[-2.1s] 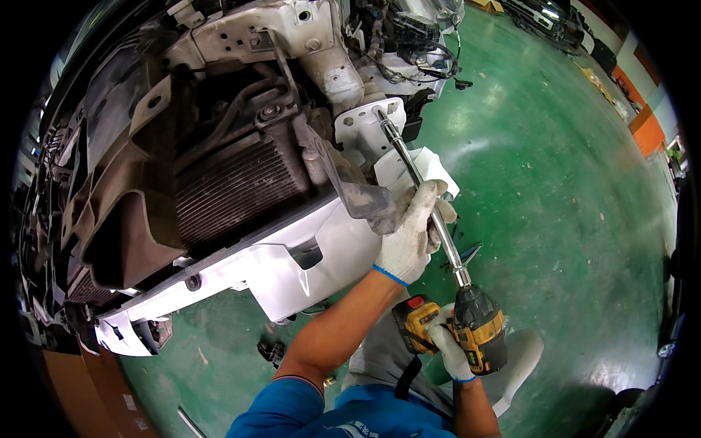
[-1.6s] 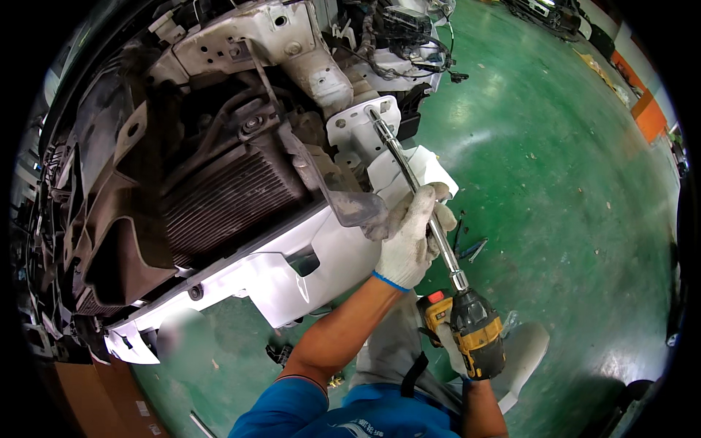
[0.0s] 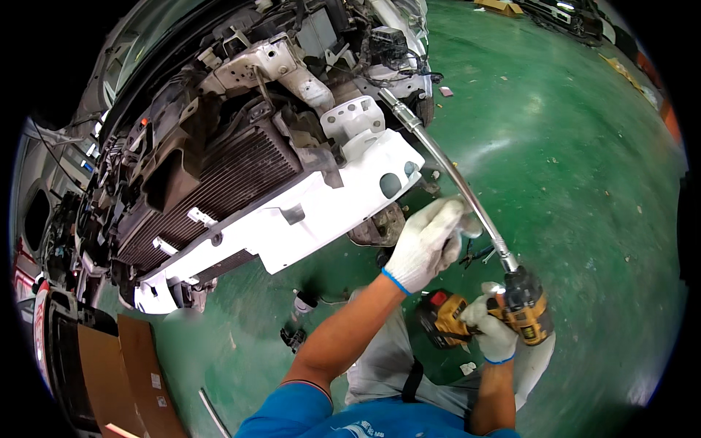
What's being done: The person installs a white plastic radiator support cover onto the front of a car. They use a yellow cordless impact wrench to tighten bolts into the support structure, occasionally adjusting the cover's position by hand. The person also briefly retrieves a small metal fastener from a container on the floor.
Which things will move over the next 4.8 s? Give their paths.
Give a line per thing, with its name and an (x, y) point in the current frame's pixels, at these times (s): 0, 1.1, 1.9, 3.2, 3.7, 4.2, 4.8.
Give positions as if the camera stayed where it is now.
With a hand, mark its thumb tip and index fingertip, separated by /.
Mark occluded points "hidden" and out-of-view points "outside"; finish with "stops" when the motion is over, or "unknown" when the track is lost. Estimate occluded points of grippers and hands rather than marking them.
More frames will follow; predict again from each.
yellow cordless impact wrench with extension bar: (524, 306) (557, 338) (548, 339) (411, 307) (401, 296) (395, 297) (388, 297)
left hand: (450, 201)/(462, 214) (404, 191)/(418, 179) (401, 204)/(412, 203) (362, 186)/(366, 181) (360, 186)/(366, 182) (366, 199)/(376, 192) (363, 212)/(372, 216)
right hand: (488, 313)/(485, 287) (516, 366)/(509, 341) (499, 364)/(500, 347) (408, 305)/(413, 287) (396, 297)/(404, 277) (389, 302)/(398, 277) (378, 304)/(387, 282)

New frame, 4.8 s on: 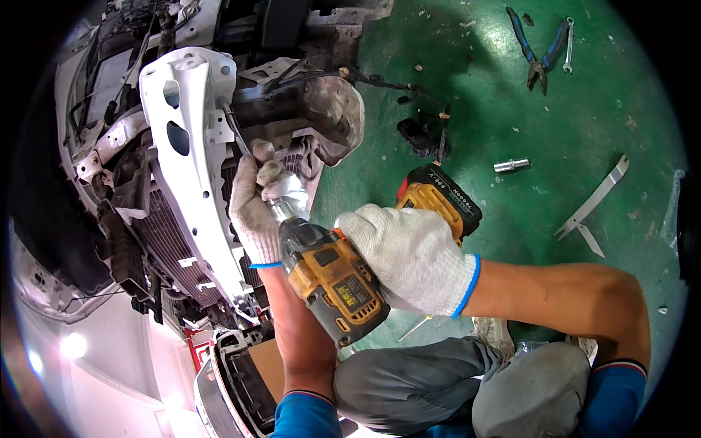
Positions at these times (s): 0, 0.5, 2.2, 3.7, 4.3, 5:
yellow cordless impact wrench with extension bar: (332, 276) (331, 279) (412, 297) (604, 224) stops
left hand: (243, 162)/(256, 154) (241, 165)/(255, 155) (287, 182)/(306, 159) (234, 222)/(166, 197) (241, 222)/(174, 198) (248, 219)/(188, 189)
right hand: (365, 266)/(350, 230) (365, 264)/(349, 232) (430, 275)/(412, 238) (233, 107)/(230, 99) (230, 106)/(227, 99) (262, 99)/(260, 92)

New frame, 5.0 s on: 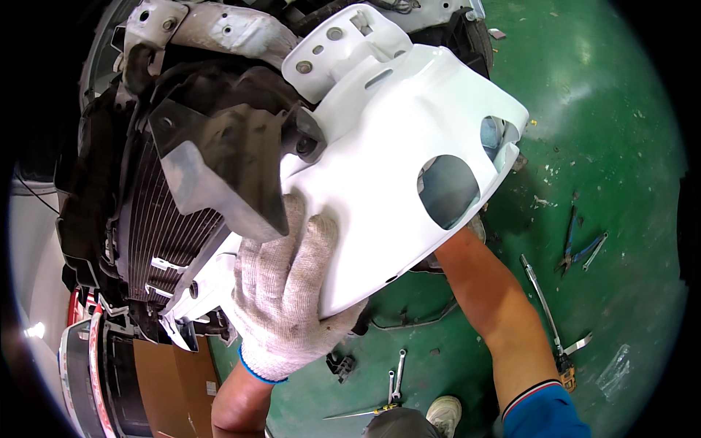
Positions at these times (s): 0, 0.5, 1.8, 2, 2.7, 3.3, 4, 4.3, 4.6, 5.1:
left hand: (339, 291)/(320, 219) (342, 297)/(326, 222) (362, 303)/(343, 227) (361, 304)/(344, 228) (343, 295)/(323, 217) (327, 286)/(318, 216) (332, 283)/(311, 213) (344, 286)/(311, 213) (345, 287)/(310, 213) (338, 287)/(305, 214)
right hand: (387, 154)/(388, 145) (397, 155)/(396, 145) (419, 146)/(417, 138) (416, 150)/(415, 141) (373, 140)/(371, 132) (347, 121)/(344, 115) (354, 113)/(350, 109) (358, 117)/(353, 111) (354, 116)/(350, 111) (359, 120)/(354, 114)

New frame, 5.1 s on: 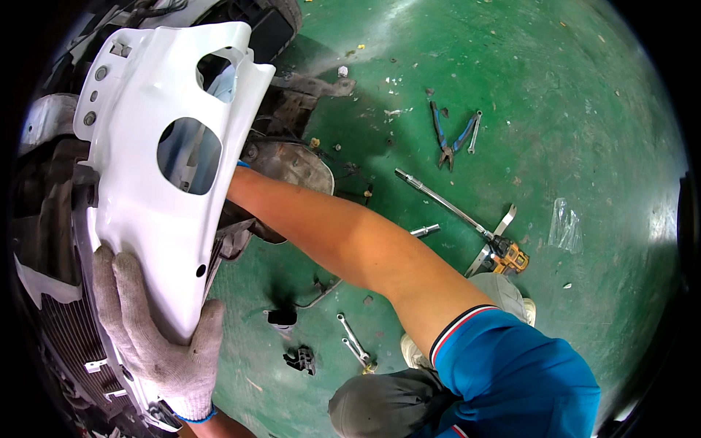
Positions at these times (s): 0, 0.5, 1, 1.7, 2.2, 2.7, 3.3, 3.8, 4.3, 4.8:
yellow cordless impact wrench with extension bar: (508, 255) (508, 255) (508, 255) (508, 255) (508, 255) (508, 255) (530, 262) (443, 339) (363, 343) (361, 340)
left hand: (201, 299)/(121, 252) (203, 299)/(121, 250) (197, 301)/(119, 253) (206, 305)/(108, 259) (169, 315)/(92, 264) (406, 307)/(393, 254) (471, 197)/(463, 201) (290, 213)/(309, 209) (218, 210)/(241, 197) (218, 204)/(242, 188)
right hand: (173, 129)/(169, 125) (177, 128)/(174, 125) (177, 132)/(172, 132) (283, 173)/(295, 164) (478, 235)/(472, 229) (543, 276)/(542, 286) (499, 281)/(494, 272) (436, 333)/(434, 298) (390, 318)/(382, 284) (386, 313)/(377, 278)

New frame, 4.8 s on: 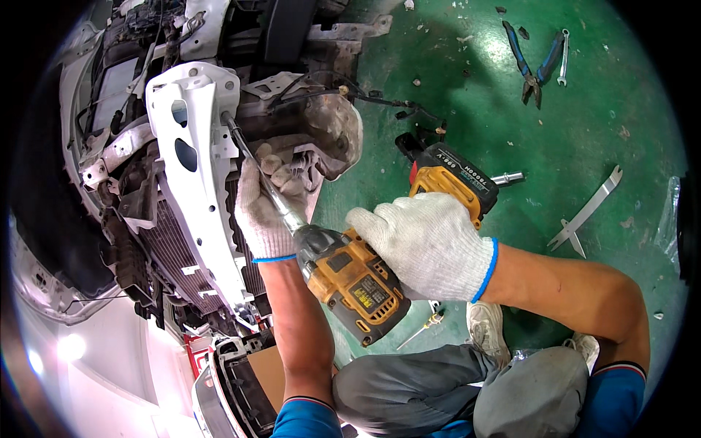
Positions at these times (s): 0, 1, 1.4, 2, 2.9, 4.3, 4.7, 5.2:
yellow cordless impact wrench with extension bar: (348, 279) (332, 283) (331, 283) (331, 280) (323, 287) (323, 289) (321, 291) (332, 282)
left hand: (245, 162)/(265, 147) (238, 160)/(259, 136) (239, 159)/(261, 140) (242, 162)/(261, 144) (237, 165)/(254, 151) (236, 169)/(254, 149) (235, 169)/(246, 171) (241, 164)/(258, 147)
right hand: (388, 262)/(367, 224) (379, 242)/(375, 220) (376, 240)/(375, 222) (376, 240)/(374, 224) (366, 251)/(366, 233) (362, 251)/(365, 238) (360, 259)/(363, 244) (371, 248)/(361, 221)

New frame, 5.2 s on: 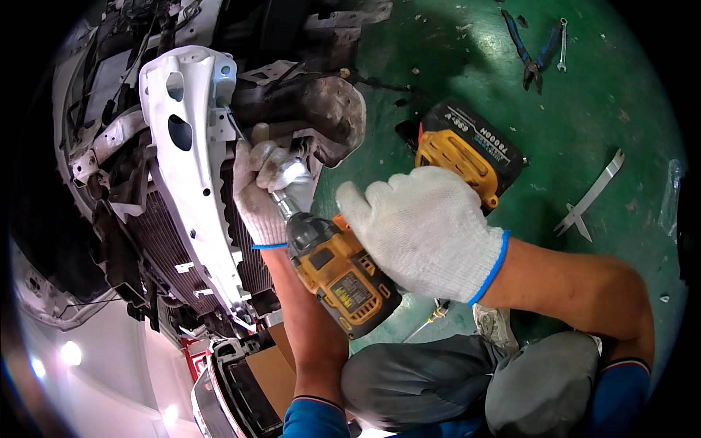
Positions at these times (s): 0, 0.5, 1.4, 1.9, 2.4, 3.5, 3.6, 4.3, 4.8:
yellow cordless impact wrench with extension bar: (337, 272) (368, 289) (311, 257) (315, 252) (337, 232) (613, 260) (623, 258) hidden outside
left hand: (238, 147)/(256, 129) (258, 141)/(278, 134) (240, 96)/(252, 101) (238, 105)/(252, 106) (234, 95)/(250, 95) (498, 77)/(495, 65) (518, 66)/(508, 53) outside outside
right hand: (380, 231)/(369, 202) (410, 246)/(400, 213) (377, 208)/(361, 167) (383, 201)/(378, 176) (403, 193)/(384, 152) (564, 254)/(566, 226) (576, 245)/(577, 214) unknown

